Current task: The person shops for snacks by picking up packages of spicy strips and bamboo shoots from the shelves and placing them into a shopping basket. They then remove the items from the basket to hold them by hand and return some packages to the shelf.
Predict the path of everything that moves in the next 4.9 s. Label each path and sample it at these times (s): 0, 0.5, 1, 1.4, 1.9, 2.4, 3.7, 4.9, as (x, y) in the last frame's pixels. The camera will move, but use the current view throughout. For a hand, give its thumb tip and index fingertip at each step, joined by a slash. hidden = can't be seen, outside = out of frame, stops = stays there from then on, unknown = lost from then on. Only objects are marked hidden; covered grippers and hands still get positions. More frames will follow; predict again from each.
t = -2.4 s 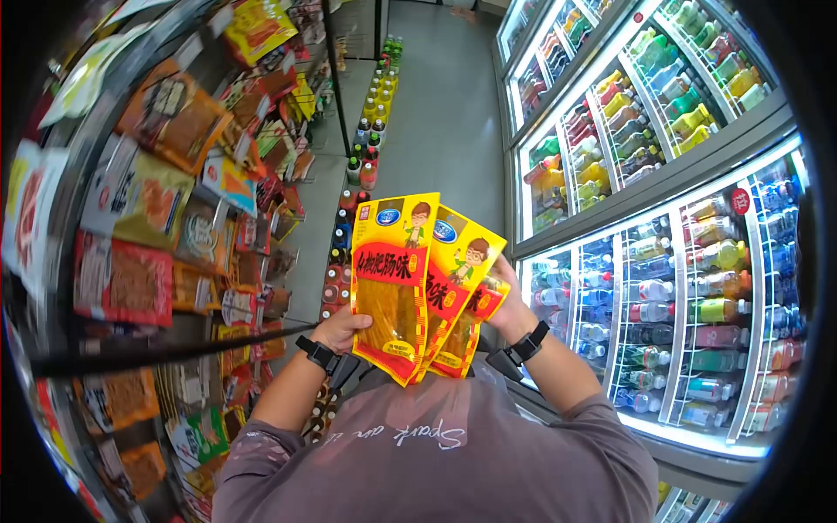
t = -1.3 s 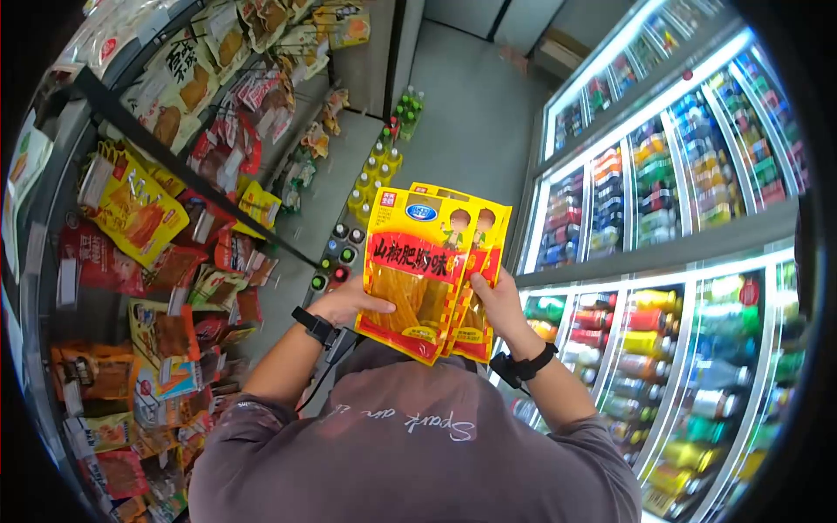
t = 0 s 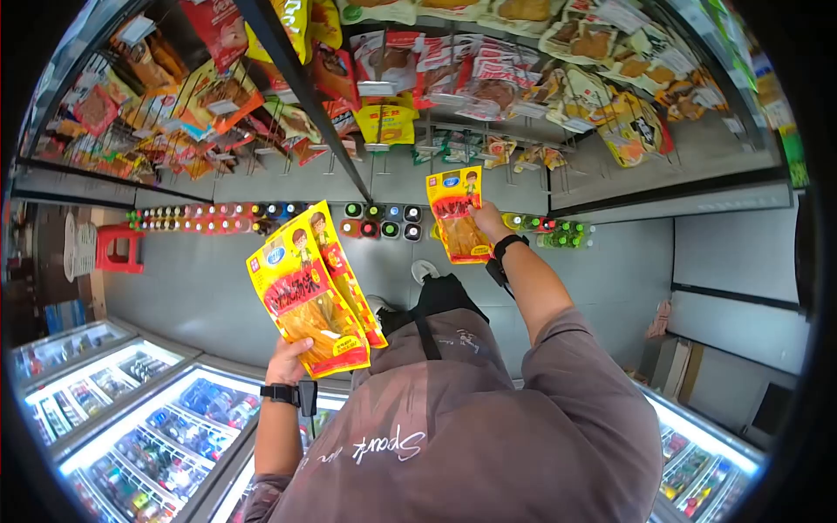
yellow spicy strip packet: (459, 214) (435, 182) (433, 174) (433, 173) (429, 174) (428, 179) (432, 123) (432, 123)
yellow spicy strip packet: (340, 277) (341, 297) (349, 288) (351, 291) (356, 291) (353, 289) (386, 234) (441, 181)
yellow spicy strip packet: (306, 298) (319, 328) (328, 322) (331, 324) (335, 324) (335, 324) (351, 267) (332, 304)
left hand: (312, 342)/(308, 316) (335, 365)/(324, 346) (346, 357)/(332, 339) (350, 359)/(335, 341) (352, 357)/(339, 341) (352, 355)/(339, 339) (365, 306)/(355, 285) (353, 328)/(342, 317)
right hand: (468, 206)/(469, 204) (448, 182)/(447, 180) (445, 178)/(443, 179) (446, 180)/(444, 179) (441, 171)/(439, 169) (442, 174)/(439, 170) (384, 237)/(367, 240) (455, 183)/(450, 184)

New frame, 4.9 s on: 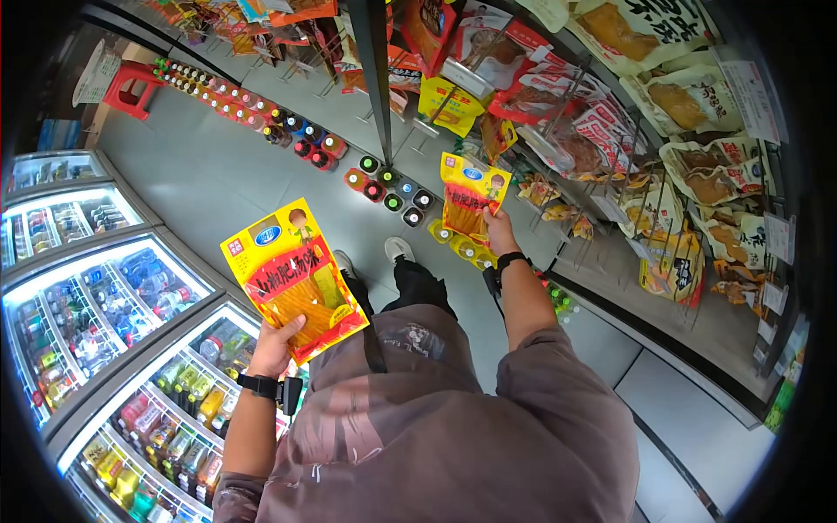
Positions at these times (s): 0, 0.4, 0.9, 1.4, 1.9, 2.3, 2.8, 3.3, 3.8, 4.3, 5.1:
yellow spicy strip packet: (472, 196) (473, 185) (485, 151) (488, 128) (489, 133) (487, 135) (491, 121) (485, 134) (475, 148) (488, 127) (491, 123)
yellow spicy strip packet: (293, 280) (291, 276) (283, 284) (278, 298) (280, 301) (286, 303) (288, 307) (287, 303) (284, 302) (289, 300) (285, 287)
left hand: (302, 318)/(298, 298) (301, 317)/(296, 296) (297, 325)/(291, 305) (296, 335)/(288, 319) (298, 337)/(290, 321) (303, 337)/(294, 322) (304, 339)/(294, 324) (304, 336)/(296, 321) (303, 335)/(295, 321) (306, 330)/(298, 316) (302, 323)/(295, 302)
right hand: (484, 207)/(479, 204) (486, 195)/(481, 192) (491, 159)/(489, 161) (501, 135)/(509, 134) (508, 140)/(508, 137) (508, 137)/(508, 139) (511, 128)/(515, 129) (507, 137)/(508, 140) (501, 152)/(503, 147) (511, 134)/(510, 138) (507, 146)/(498, 157)

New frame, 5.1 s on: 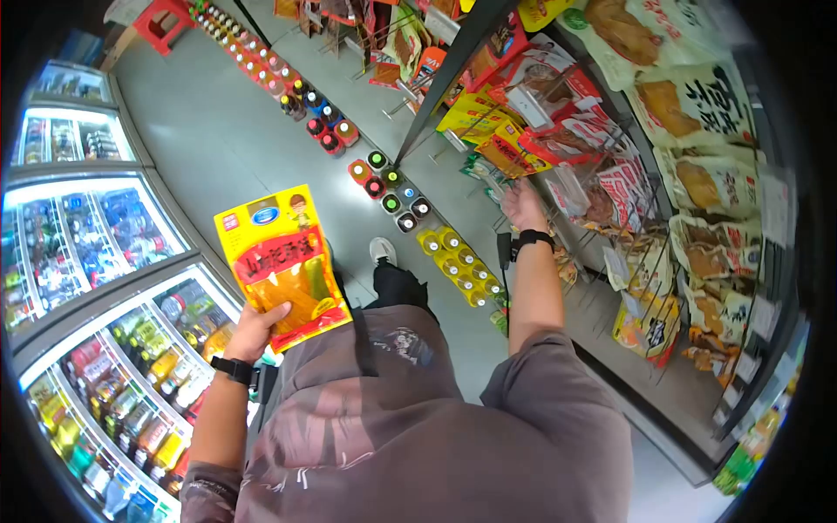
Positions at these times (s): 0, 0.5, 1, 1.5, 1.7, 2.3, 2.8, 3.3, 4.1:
yellow spicy strip packet: (282, 267) (371, 275) (475, 238) (487, 214) (482, 213) (499, 175) (508, 150) (508, 150) hidden
left hand: (288, 307)/(284, 284) (346, 297)/(353, 259) (318, 299)/(317, 283) (314, 306)/(315, 295) (308, 308)/(312, 297) (291, 316)/(295, 307) (272, 339)/(275, 333) (220, 305)/(224, 300) (119, 187)/(126, 187)
right hand: (523, 178)/(511, 185) (393, 263)/(395, 228) (474, 240)/(479, 236) (489, 221)/(492, 216) (488, 216)/(491, 213) (506, 186)/(508, 184) (503, 190)/(493, 198) (426, 228)/(423, 238) (204, 89)/(213, 96)

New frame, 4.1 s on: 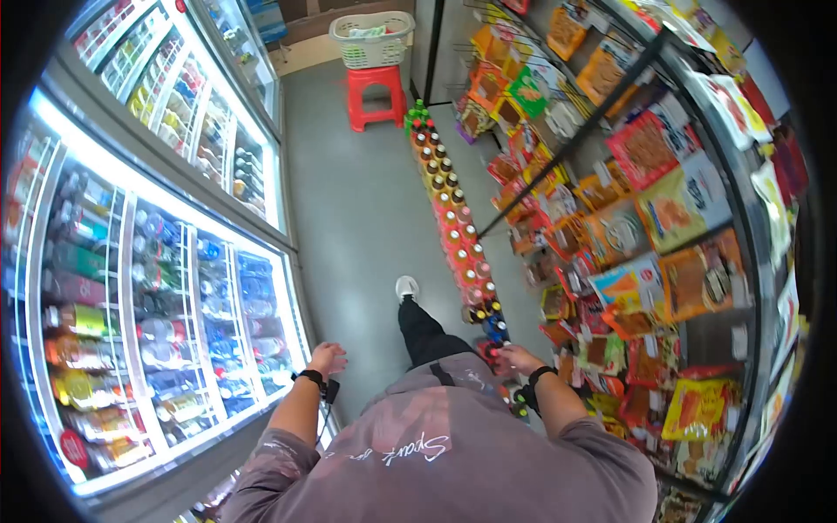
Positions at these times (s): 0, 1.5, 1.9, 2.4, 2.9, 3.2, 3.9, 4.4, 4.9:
green-white bamboo shoot packet: hidden (357, 23) (358, 39) (357, 30) (355, 28) (366, 19) outside (365, 54) (372, 188)
green-white bamboo shoot packet: hidden (370, 23) (372, 40) (374, 32) (375, 24) (376, 20) (376, 27) (377, 36) (412, 145)
left hand: (338, 348)/(339, 345) (285, 76)/(285, 84) (291, 44)/(290, 51) (311, 26)/(312, 32) (322, 18)/(324, 24) (332, 13)/(335, 18) outside (371, 32)/(379, 49) (408, 132)/(408, 157)
right hand: (500, 349)/(497, 353) (380, 23)/(383, 27) (375, 37)/(383, 42) (358, 30)/(369, 33) (357, 31)/(366, 31) (369, 24)/(377, 26) outside (355, 55)/(373, 65) (356, 179)/(367, 190)

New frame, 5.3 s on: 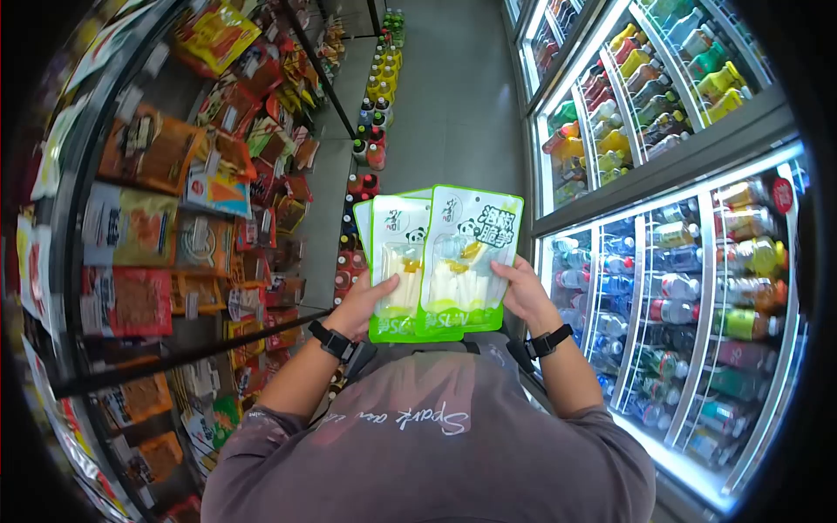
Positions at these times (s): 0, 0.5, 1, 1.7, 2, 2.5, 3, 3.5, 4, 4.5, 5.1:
green-white bamboo shoot packet: (469, 260) (494, 78) outside outside outside outside (370, 8) (345, 25) (347, 28) (342, 29) (317, 34)
green-white bamboo shoot packet: (402, 267) (451, 74) outside outside outside (391, 1) (390, 12) (399, 8) stops
left hand: (398, 280)/(407, 263) (443, 70)/(448, 78) outside outside outside outside/(385, 8) (396, 3)/(390, 17) outside/(400, 11) (411, 1)/(410, 14) (408, 1)/(407, 13) unknown
right hand: (494, 264)/(486, 251) (506, 83)/(496, 80) outside outside outside outside (368, 9)/(367, 11) (346, 24)/(346, 26) (347, 26)/(348, 29) (342, 29)/(342, 32) (316, 30)/(318, 37)

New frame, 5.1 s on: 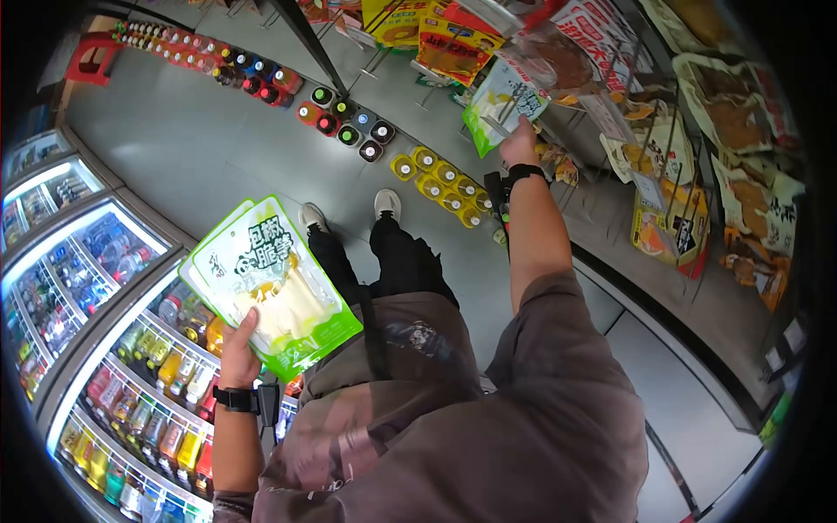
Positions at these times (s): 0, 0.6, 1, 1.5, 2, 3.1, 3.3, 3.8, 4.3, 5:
green-white bamboo shoot packet: (504, 106) (515, 106) (525, 105) (525, 105) (525, 105) hidden hidden hidden hidden hidden
green-white bamboo shoot packet: (274, 280) (272, 279) (284, 273) (347, 278) (481, 214) (482, 134) (501, 116) (515, 92) stops
green-white bamboo shoot packet: hidden hidden (207, 256) (253, 282) (261, 266) (287, 274) (285, 276) (281, 275) (327, 283) (484, 207)
green-white bamboo shoot packet: hidden hidden (185, 252) (216, 263) (203, 226) (222, 243) (220, 255) (211, 257) (237, 234) (262, 258)
right hand: (524, 114)/(511, 111) (540, 124)/(529, 124) (421, 241)/(412, 218) (385, 300)/(387, 263) (491, 221)/(498, 211) (498, 143)/(496, 140) (514, 119)/(509, 118) (533, 110)/(525, 112) (355, 292)/(355, 246) (500, 207)/(505, 205)

